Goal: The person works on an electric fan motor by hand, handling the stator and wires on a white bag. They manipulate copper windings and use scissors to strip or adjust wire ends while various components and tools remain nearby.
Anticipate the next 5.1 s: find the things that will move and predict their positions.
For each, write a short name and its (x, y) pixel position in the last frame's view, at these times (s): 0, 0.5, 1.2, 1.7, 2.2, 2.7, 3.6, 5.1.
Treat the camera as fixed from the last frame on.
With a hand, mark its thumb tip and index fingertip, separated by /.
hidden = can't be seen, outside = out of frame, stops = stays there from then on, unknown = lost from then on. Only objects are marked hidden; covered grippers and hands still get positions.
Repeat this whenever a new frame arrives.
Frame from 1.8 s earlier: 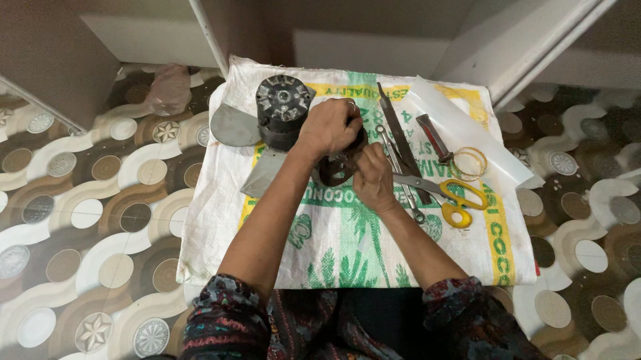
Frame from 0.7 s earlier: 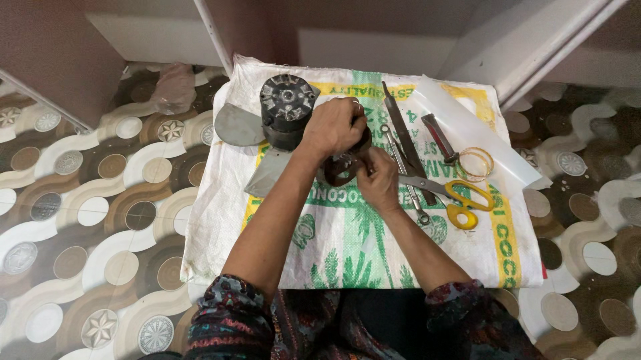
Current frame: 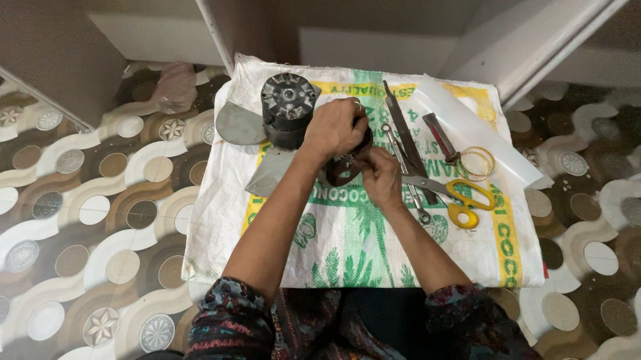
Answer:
yellow-handled scissors: (448, 193) (448, 193) (448, 193) (448, 193) (434, 202) (429, 202) (420, 204) (421, 200)
right hand: (367, 165)/(360, 160) (354, 159)/(357, 157) (366, 166)/(360, 157) (358, 164)/(358, 160) (383, 180)/(383, 174) (369, 173)/(370, 166) (365, 178)/(364, 183) (370, 179)/(372, 173)

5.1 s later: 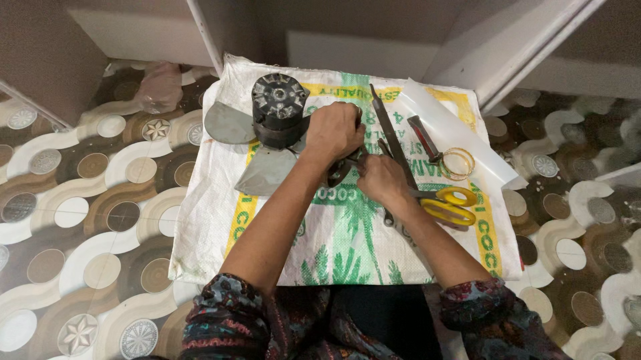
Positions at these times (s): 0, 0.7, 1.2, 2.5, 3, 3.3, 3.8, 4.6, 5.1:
yellow-handled scissors: (419, 196) (426, 194) (419, 199) (438, 210) stops
left hand: (361, 126)/(353, 124) (363, 125)/(355, 123) (362, 125)/(355, 122) (364, 128)/(356, 126) (365, 128)/(359, 125) (366, 141)/(364, 130) (363, 141)/(363, 130) (364, 138)/(364, 129) (353, 140)/(345, 107)
right hand: (364, 177)/(366, 171) (370, 167)/(369, 172) (376, 159)/(382, 149) (351, 164)/(351, 159) (358, 166)/(352, 161) (364, 159)/(388, 115) (347, 172)/(342, 126) (346, 172)/(339, 144) (348, 170)/(340, 129)

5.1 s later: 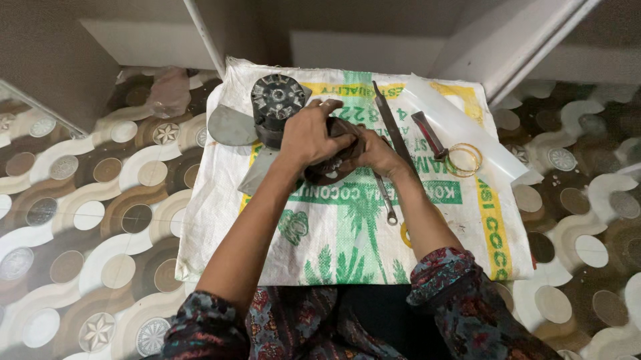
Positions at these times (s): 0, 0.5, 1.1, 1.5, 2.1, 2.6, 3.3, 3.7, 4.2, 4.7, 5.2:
brown motor stator: (334, 153) (332, 155) (333, 153) (328, 150) (322, 127) (325, 125) (335, 144) (331, 157) (330, 154) (328, 151) (326, 146)
left hand: (345, 139)/(337, 107) (356, 143)/(340, 126) (364, 147)/(350, 123) (345, 139)/(332, 118) (320, 127)/(312, 94) (326, 122)/(318, 88) (337, 148)/(342, 118) (330, 147)/(332, 119) (340, 134)/(331, 117) (316, 127)/(317, 121) (313, 129)/(310, 111)
right hand: (343, 169)/(335, 129) (371, 133)/(354, 117) (372, 138)/(360, 119) (353, 171)/(359, 154) (369, 158)/(368, 157) (355, 175)/(355, 168) (345, 205)/(344, 199) (358, 220)/(353, 201) (355, 226)/(364, 215) (358, 180)/(365, 171) (360, 174)/(364, 163)

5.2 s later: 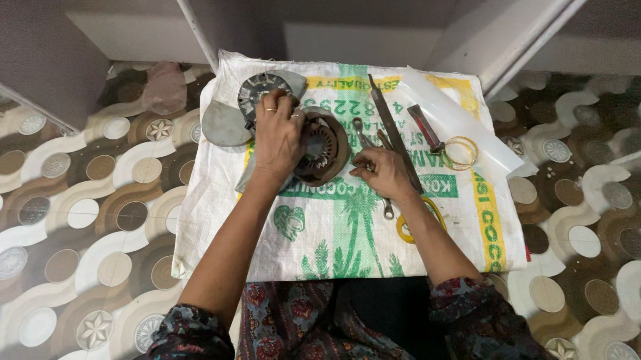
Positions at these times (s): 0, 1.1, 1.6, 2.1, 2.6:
white insulation sheet: (462, 122) (462, 122) (462, 122) (462, 122) (403, 123)
small white insulation strip: (368, 167) (340, 163) (342, 169) hidden hidden
left hand: (304, 128)/(301, 110) (340, 164)/(343, 169) (344, 169)/(345, 175) (346, 172)/(341, 182) (338, 166)/(335, 157)
right hand: (353, 172)/(357, 162) (347, 168)/(345, 161) (347, 174)/(347, 169) (386, 103)/(395, 95) (369, 115)/(362, 119)

